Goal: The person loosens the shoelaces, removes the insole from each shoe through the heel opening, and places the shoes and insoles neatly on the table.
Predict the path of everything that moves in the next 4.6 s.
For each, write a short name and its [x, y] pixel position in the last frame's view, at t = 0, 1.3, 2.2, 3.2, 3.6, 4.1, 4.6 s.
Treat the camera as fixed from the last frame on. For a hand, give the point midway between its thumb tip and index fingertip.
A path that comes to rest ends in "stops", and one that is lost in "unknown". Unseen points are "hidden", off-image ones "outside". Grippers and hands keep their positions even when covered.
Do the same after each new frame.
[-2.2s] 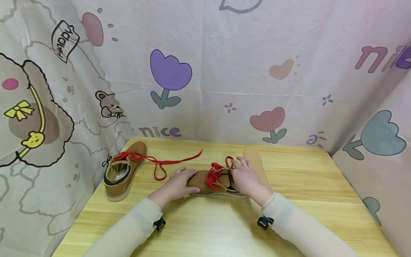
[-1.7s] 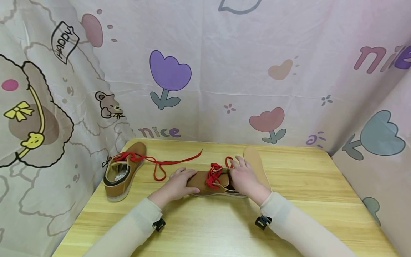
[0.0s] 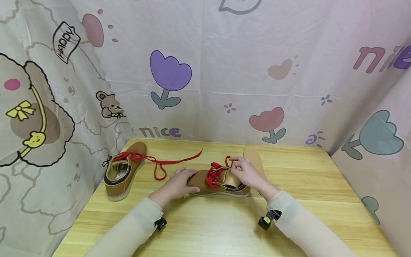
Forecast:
tan insole: [232, 178] [236, 174] [252, 177] [264, 179] [271, 179] [280, 172] [290, 166]
right hand: [229, 174] [236, 166] [249, 170] [269, 173] [276, 174] [285, 169] [293, 165]

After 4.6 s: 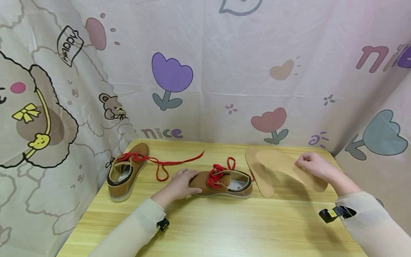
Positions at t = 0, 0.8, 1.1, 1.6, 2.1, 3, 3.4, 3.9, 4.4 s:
right hand: [296, 166] [300, 167] [299, 169] [297, 176] [300, 180] [295, 173] [291, 171] [282, 172] [272, 173]

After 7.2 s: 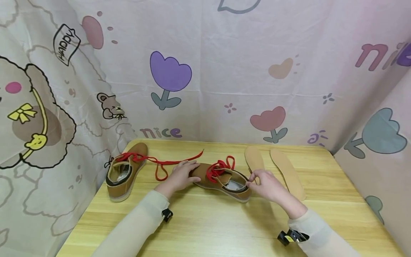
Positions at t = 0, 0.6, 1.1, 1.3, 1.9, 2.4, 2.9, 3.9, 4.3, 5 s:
left hand: [196, 172] [192, 174] [195, 171] [197, 168] [199, 165] [208, 171] [210, 170] [204, 174] [204, 175] [203, 171]
right hand: [246, 185] [241, 176] [241, 182] [241, 185] [238, 184] [234, 179] [231, 183] [224, 182] [222, 182] [219, 181]

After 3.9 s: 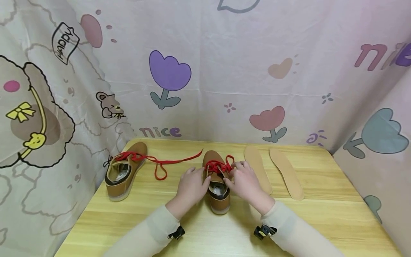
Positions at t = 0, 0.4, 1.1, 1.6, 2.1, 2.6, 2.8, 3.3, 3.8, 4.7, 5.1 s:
brown shoe with red laces: [216, 181] [216, 181] [214, 180] [215, 180] [216, 181] [216, 181] [216, 180] [215, 179] [212, 177] [192, 173] [185, 172]
left hand: [203, 173] [203, 174] [202, 171] [203, 170] [206, 166] [216, 167] [219, 168] [223, 172] [217, 170] [196, 165] unknown
right hand: [223, 182] [222, 182] [219, 181] [220, 180] [226, 181] [236, 182] [241, 183] [248, 185] [257, 184] [268, 184] [270, 184]

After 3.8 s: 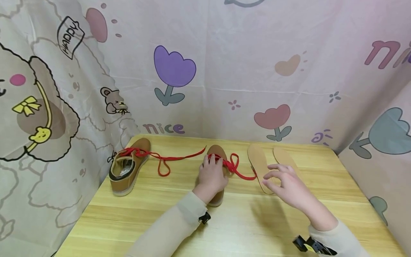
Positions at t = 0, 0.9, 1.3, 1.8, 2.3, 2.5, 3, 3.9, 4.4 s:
brown shoe with red laces: [215, 175] [196, 170] [188, 169] [180, 168] [173, 166] [170, 166] [168, 166] [164, 166] [164, 166]
left hand: [220, 168] [199, 163] unknown
right hand: [261, 182] [272, 183] [275, 183] [279, 181] [282, 181] [285, 180] [289, 176] [298, 172] [299, 171]

